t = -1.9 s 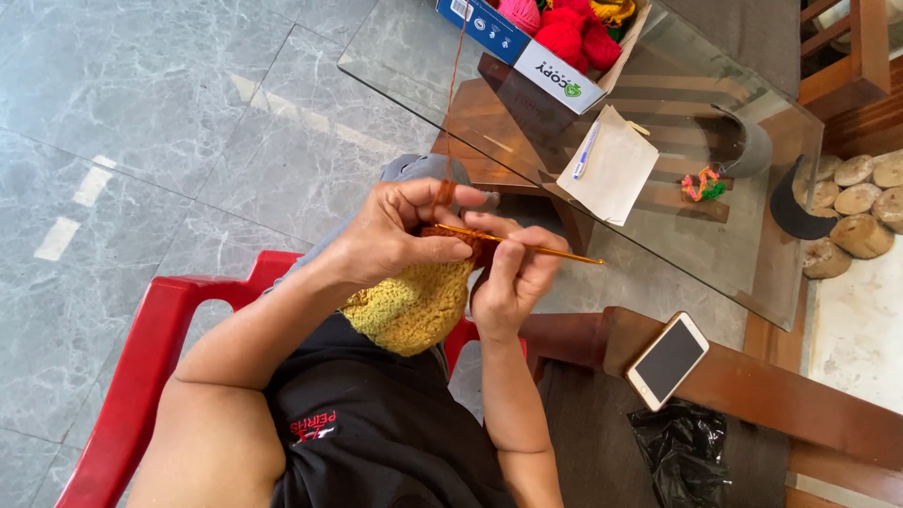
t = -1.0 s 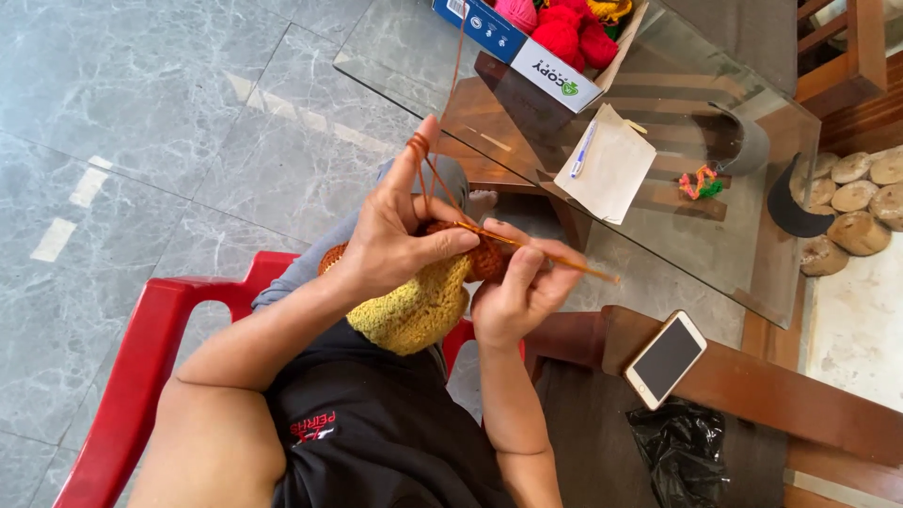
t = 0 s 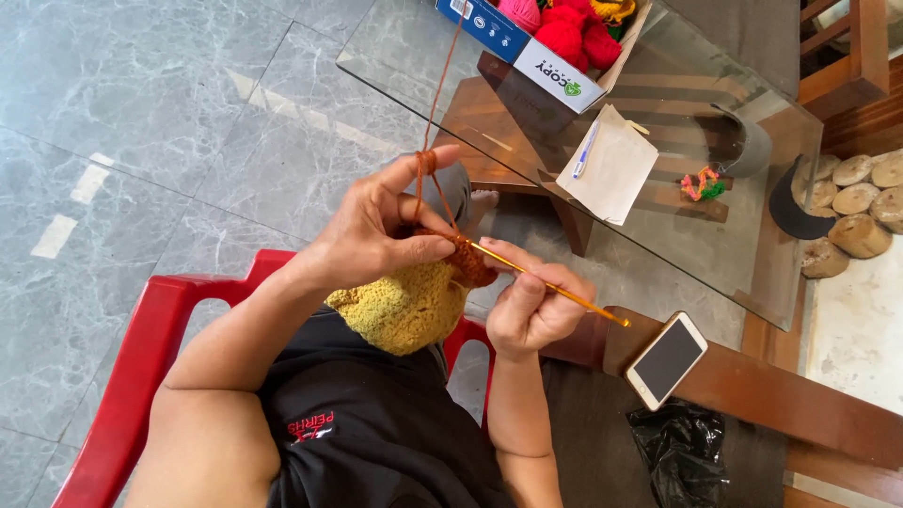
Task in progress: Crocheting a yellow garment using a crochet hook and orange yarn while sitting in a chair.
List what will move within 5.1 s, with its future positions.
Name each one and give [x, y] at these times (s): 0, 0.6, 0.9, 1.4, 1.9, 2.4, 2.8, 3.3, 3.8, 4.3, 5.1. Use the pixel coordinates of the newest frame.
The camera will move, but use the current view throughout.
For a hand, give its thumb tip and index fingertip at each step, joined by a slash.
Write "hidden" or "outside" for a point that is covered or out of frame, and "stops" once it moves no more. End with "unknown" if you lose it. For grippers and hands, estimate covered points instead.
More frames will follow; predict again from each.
golden crochet hook: [545, 284] [484, 247] [513, 269] [546, 264] [506, 261] [505, 247] [531, 238] [536, 267] [502, 257] [497, 237] [518, 251]
yellow and orange crocheted garment: [409, 296] [412, 297] [409, 295] [404, 300] [418, 294] [417, 297] [417, 298] [419, 297] [409, 289] [415, 296] [428, 293]
orange yarn strand: [426, 161] [428, 157] [429, 159] [433, 178] [434, 172] [426, 164] [433, 176] [426, 175] [423, 173] [435, 183] [418, 129]
left hand: [452, 250]/[452, 146] [469, 244]/[449, 138] [449, 236]/[462, 150] [449, 255]/[472, 184] [468, 247]/[470, 159] [462, 257]/[455, 149] [460, 247]/[465, 168] [452, 228]/[460, 174] [447, 238]/[452, 171] [461, 247]/[465, 184] [473, 264]/[437, 107]
right hand: [536, 279]/[540, 274] [474, 242]/[476, 241] [504, 268]/[509, 262] [552, 267]/[547, 261] [498, 252]/[497, 248] [496, 238]/[501, 236] [526, 240]/[522, 238] [522, 250]/[509, 260] [484, 251]/[480, 250] [497, 236]/[505, 239] [518, 253]/[536, 249]

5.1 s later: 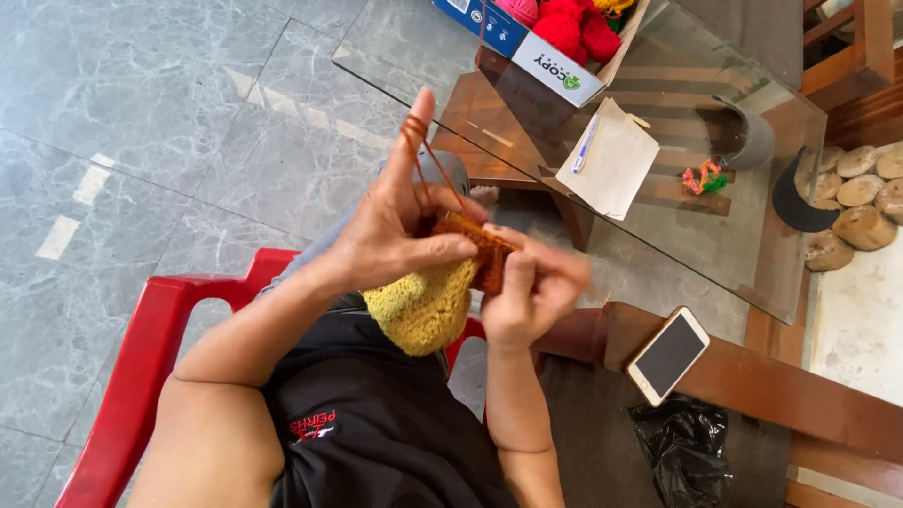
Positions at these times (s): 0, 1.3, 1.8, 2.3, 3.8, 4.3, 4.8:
golden crochet hook: [516, 250] [489, 251] [532, 286] [536, 258] [472, 270] [524, 265] [546, 238]
orange yarn strand: [415, 128] [419, 151] [422, 157] [433, 162] [416, 163] [418, 181] [425, 186]
left hand: [471, 263]/[434, 106] [474, 250]/[432, 127] [438, 253]/[452, 144] [465, 276]/[469, 150] [452, 220]/[450, 161] [446, 235]/[454, 185] [445, 227]/[451, 207]
right hand: [517, 252]/[534, 248] [484, 250]/[496, 251] [520, 283]/[524, 280] [539, 258]/[539, 254] [465, 253]/[464, 257] [539, 274]/[548, 276] [550, 238]/[558, 233]

